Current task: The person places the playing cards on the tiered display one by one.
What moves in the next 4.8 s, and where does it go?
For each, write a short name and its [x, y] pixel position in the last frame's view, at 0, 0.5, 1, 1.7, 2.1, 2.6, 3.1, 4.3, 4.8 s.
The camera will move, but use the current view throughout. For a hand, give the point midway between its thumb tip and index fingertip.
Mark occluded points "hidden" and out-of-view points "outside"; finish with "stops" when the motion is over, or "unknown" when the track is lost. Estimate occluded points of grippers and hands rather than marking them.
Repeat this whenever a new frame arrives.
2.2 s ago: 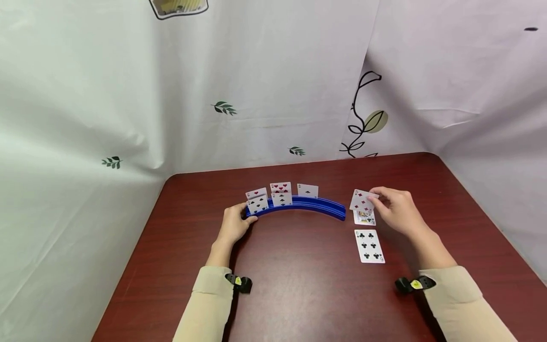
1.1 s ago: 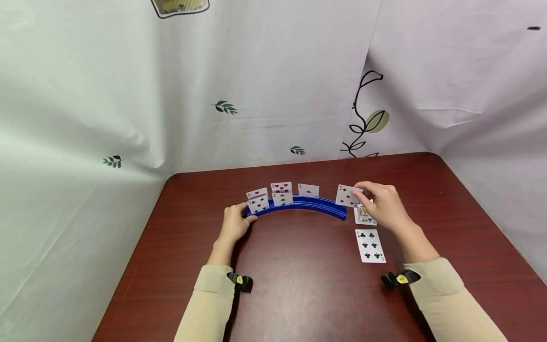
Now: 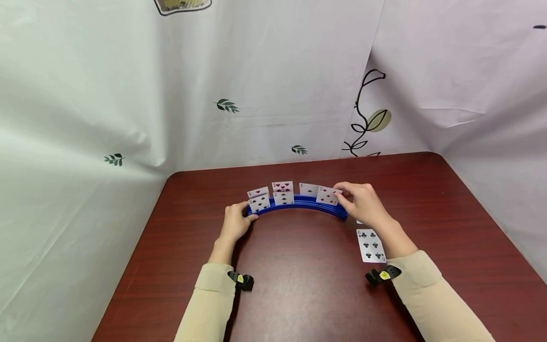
red diamonds playing card: [327, 196] [321, 197] [314, 198] [310, 199] stops
right hand: [332, 194] [324, 195] [317, 195] [310, 195] [311, 197] [318, 198] [329, 197] [355, 198] [359, 201]

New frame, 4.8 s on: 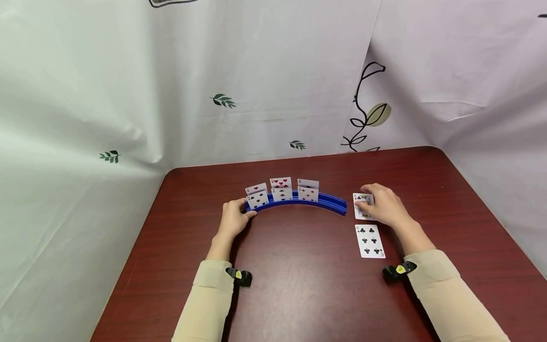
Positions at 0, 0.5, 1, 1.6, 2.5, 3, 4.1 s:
black-suit face card: [363, 206] [364, 206] [365, 208] [362, 195] [352, 186] [346, 186] [335, 188]
right hand: [358, 197] [363, 202] [364, 200] [366, 188] [357, 183] [350, 181] [338, 183]

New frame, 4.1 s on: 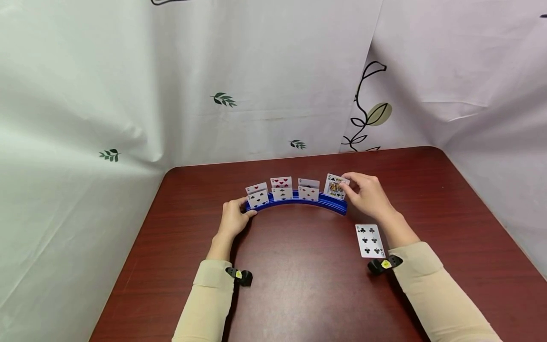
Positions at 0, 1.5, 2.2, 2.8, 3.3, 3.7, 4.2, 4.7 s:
six of clubs card: [370, 241] [370, 241] [370, 241] [371, 239] [363, 226] [351, 216] [344, 205] [335, 196]
right hand: [339, 183] [352, 211] [359, 227] [369, 237] [363, 225] [355, 211] [350, 200] [342, 193]

